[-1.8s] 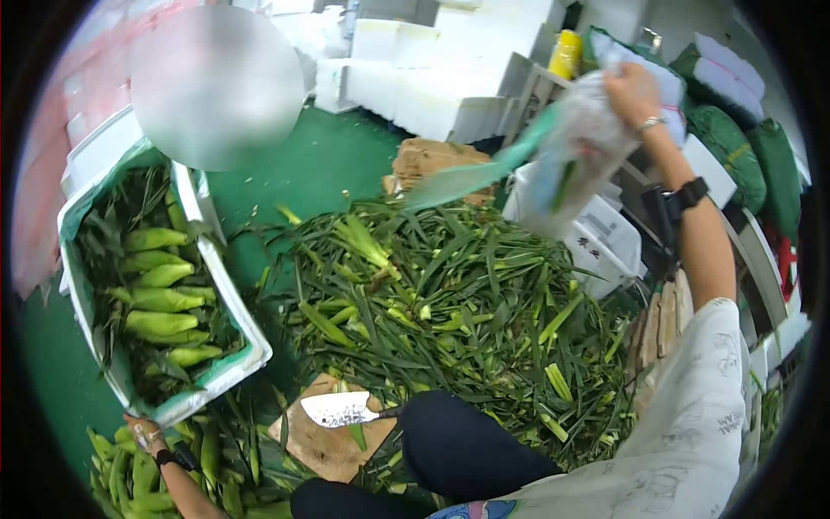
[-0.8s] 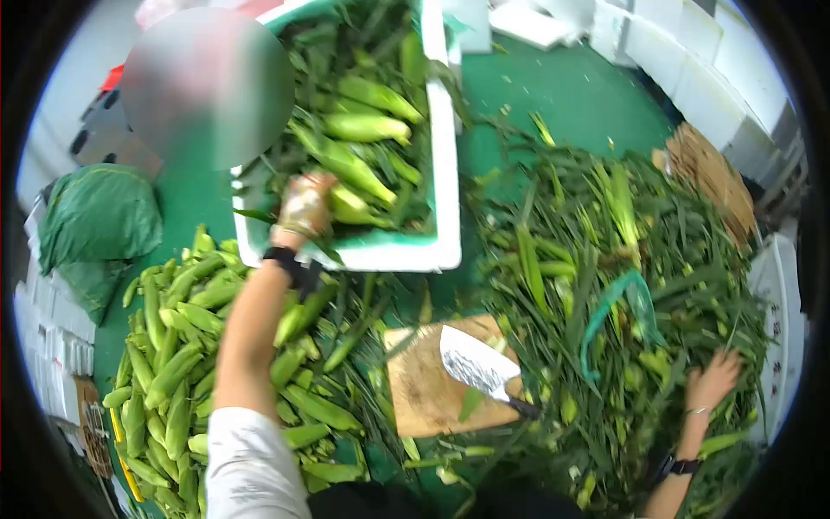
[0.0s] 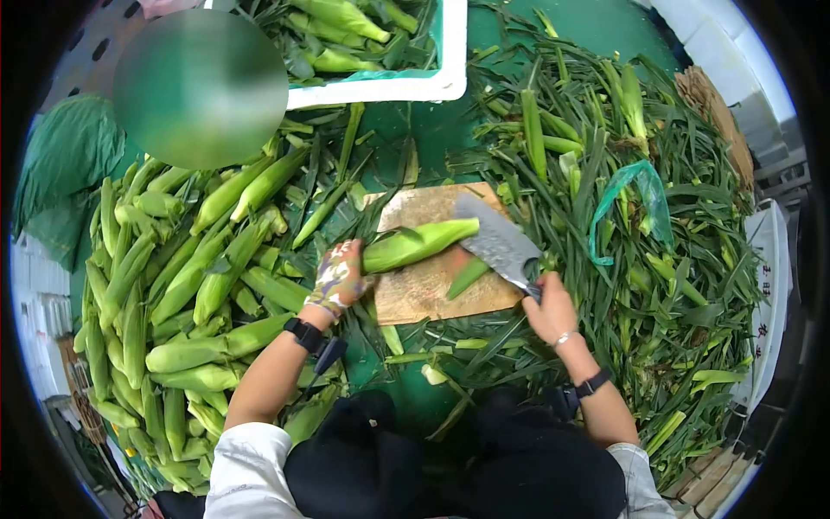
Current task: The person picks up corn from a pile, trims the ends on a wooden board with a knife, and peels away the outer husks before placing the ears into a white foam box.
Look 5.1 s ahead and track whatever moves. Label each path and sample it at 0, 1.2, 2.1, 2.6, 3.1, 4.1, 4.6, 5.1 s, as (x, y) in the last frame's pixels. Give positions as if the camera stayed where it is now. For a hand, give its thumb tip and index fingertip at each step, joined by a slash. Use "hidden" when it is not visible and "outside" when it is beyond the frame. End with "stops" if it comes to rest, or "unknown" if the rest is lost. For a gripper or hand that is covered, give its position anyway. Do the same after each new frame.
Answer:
steel cleaver: (499, 243) (598, 118) (488, 228) (549, 218) (556, 218) (602, 192) (505, 223) (478, 232)
green ear of corn: (415, 245) (395, 235) (309, 303) hidden hidden hidden hidden hidden
green ear of corn: (342, 16) (342, 16) (342, 16) (342, 16) (396, 56) (440, 253) (425, 251) (405, 263)
left hand: (371, 271)/(363, 244) (393, 276)/(376, 239) (284, 321)/(291, 305) (271, 62)/(279, 24) (445, 110)/(453, 111) (379, 280)/(374, 261) (407, 304)/(414, 315) (459, 346)/(458, 323)
right hand: (526, 299)/(542, 286) (556, 234)/(545, 251) (503, 280)/(512, 292) (554, 259)/(560, 272) (555, 259)/(555, 273) (554, 281)/(545, 291) (520, 256)/(532, 268) (502, 291)/(516, 300)

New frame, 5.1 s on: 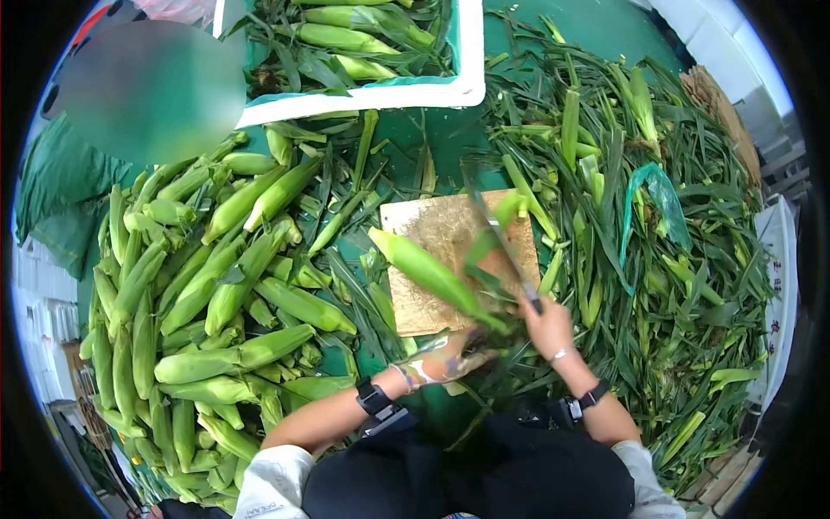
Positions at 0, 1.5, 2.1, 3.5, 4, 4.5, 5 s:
steel cleaver: (497, 240) (502, 242) (560, 239) (556, 258) (621, 204) (597, 167) (533, 270)
green ear of corn: (425, 272) (341, 264) hidden hidden hidden hidden hidden
green ear of corn: (344, 38) (344, 38) (356, 39) (503, 236) (463, 269) (485, 258) (475, 285)
left hand: (481, 356)/(480, 332) (336, 282)/(322, 264) (330, 52)/(328, 28) (456, 273)/(467, 216) (411, 302)/(408, 266) (506, 304)/(512, 261) (451, 307)/(445, 275)
right hand: (523, 299)/(536, 307) (512, 295)/(517, 305) (560, 293)/(566, 310) (554, 304)/(560, 314) (576, 302)/(572, 310) (597, 242)/(599, 263) (542, 326)/(547, 339)

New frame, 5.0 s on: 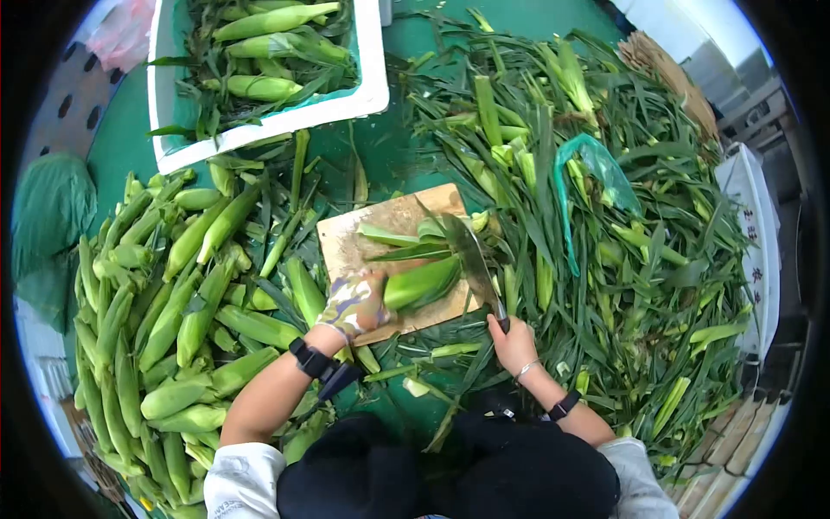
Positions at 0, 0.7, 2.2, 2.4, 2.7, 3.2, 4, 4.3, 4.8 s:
steel cleaver: (473, 262) (496, 253) (498, 255) (501, 255) (504, 245) (451, 239) (485, 197) (443, 232) (552, 105)
green ear of corn: (415, 285) (360, 321) hidden hidden hidden hidden hidden hidden hidden
green ear of corn: (262, 88) (262, 88) (262, 88) (262, 88) (262, 88) (274, 87) (376, 256) (379, 257) (374, 243)
left hand: (392, 310)/(382, 279) (341, 376)/(321, 331) (134, 206)/(113, 185) (209, 46)/(217, 48) (250, 20)/(258, 20) (239, 94)/(255, 73) (338, 294)/(336, 265) (343, 297)/(340, 263) (360, 273)/(350, 239)
right hand: (491, 316)/(501, 328) (511, 296)/(528, 298) (519, 307)/(538, 317) (520, 303)/(539, 312) (521, 296)/(540, 306) (480, 283)/(487, 298) (495, 270)/(501, 283) (456, 284)/(467, 291) (538, 214)/(534, 233)

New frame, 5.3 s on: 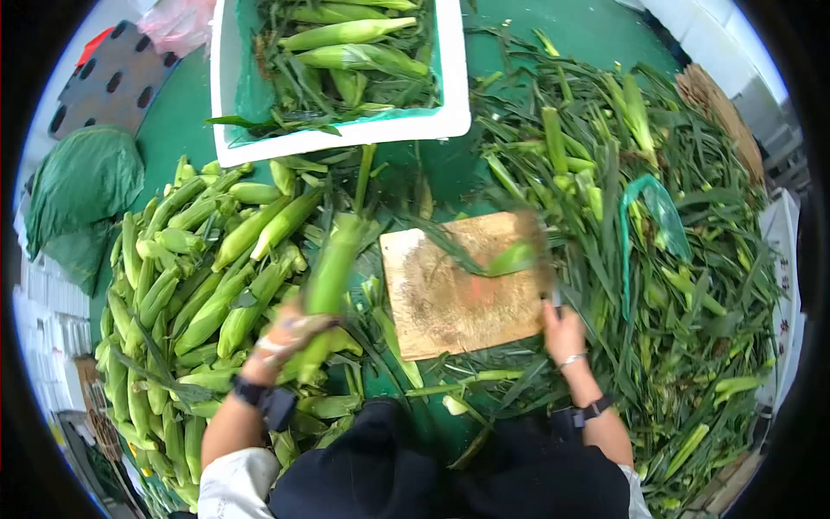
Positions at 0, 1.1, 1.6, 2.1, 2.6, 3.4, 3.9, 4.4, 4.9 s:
steel cleaver: (541, 259) (561, 271) (574, 238) (569, 273) (596, 202) (470, 232) (740, 221) (544, 297) (556, 282)
green ear of corn: (357, 58) (348, 83) (462, 284) (411, 279) (442, 267) (410, 281) hidden hidden hidden
pale green ear of corn: (348, 34) (348, 34) (348, 34) (348, 34) (348, 34) (348, 34) (348, 34) (373, 103) (438, 241)
left hand: (336, 318)/(331, 287) (316, 102)/(307, 66) (430, 315)/(417, 299) (395, 303)/(398, 311) (415, 280)/(418, 262) (399, 261)/(400, 259) (91, 305)/(69, 296) (319, 115)/(319, 100) (388, 290)/(383, 260)
right hand: (546, 302)/(554, 316) (569, 320)/(577, 336) (575, 308)/(581, 318) (564, 321)/(567, 339) (545, 301)/(547, 305) (498, 315)/(510, 307) (709, 297)/(717, 285) (552, 370)/(554, 365) (567, 338)/(578, 344)

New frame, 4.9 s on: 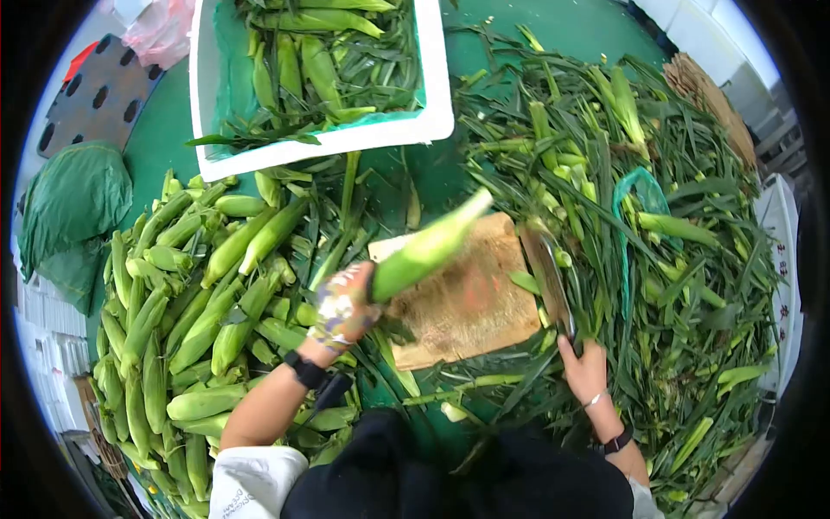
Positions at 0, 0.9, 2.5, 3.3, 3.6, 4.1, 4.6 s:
steel cleaver: (550, 283) (568, 181) (529, 192) (711, 189) (656, 194) (570, 290) (585, 244)
pale green ear of corn: (425, 249) (435, 277) (413, 330) (97, 384) hidden hidden hidden
green ear of corn: (320, 71) (320, 71) (320, 71) (320, 71) (320, 71) (312, 53) (451, 291)
left hand: (377, 300)/(371, 271) (442, 299)/(434, 262) (422, 325)/(423, 329) (102, 374)/(77, 356) (318, 68)/(311, 62) (322, 71)/(332, 83) (394, 321)/(397, 291)
right hand: (564, 340)/(575, 345) (580, 283)/(590, 299) (510, 317)/(522, 320) (696, 226)/(699, 240) (651, 277)/(653, 292) (582, 365)/(594, 378) (587, 320)/(592, 331)

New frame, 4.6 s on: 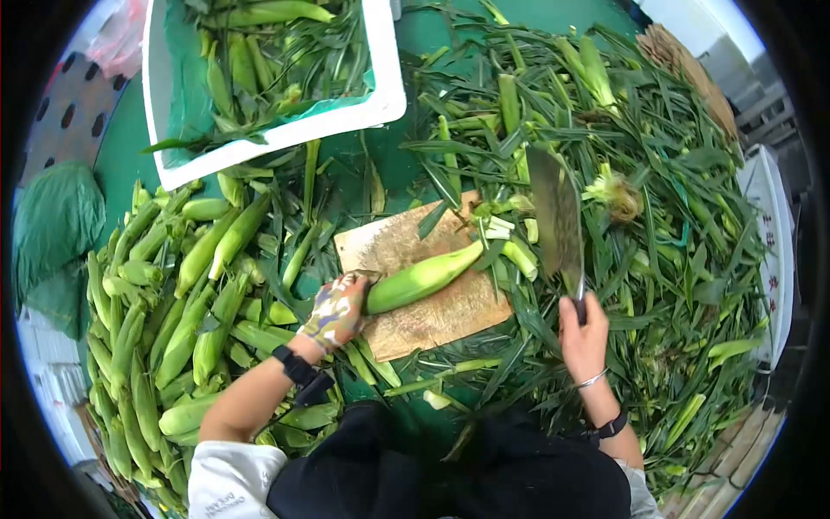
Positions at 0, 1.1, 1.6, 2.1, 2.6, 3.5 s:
steel cleaver: (558, 221) (595, 116) (431, 253) (448, 277) (436, 272) (459, 259)
green ear of corn: (420, 278) (384, 269) (372, 322) (371, 320) (323, 357) hidden
left hand: (365, 314)/(364, 282) (392, 320)/(363, 289) (368, 349)/(362, 327) (361, 361)/(341, 318) (300, 359)/(322, 358) (366, 302)/(345, 293)
right hand: (565, 301)/(570, 311) (505, 272)/(517, 271) (473, 299)/(489, 295) (489, 314)/(504, 308) (469, 326)/(484, 329) (474, 303)/(483, 304)

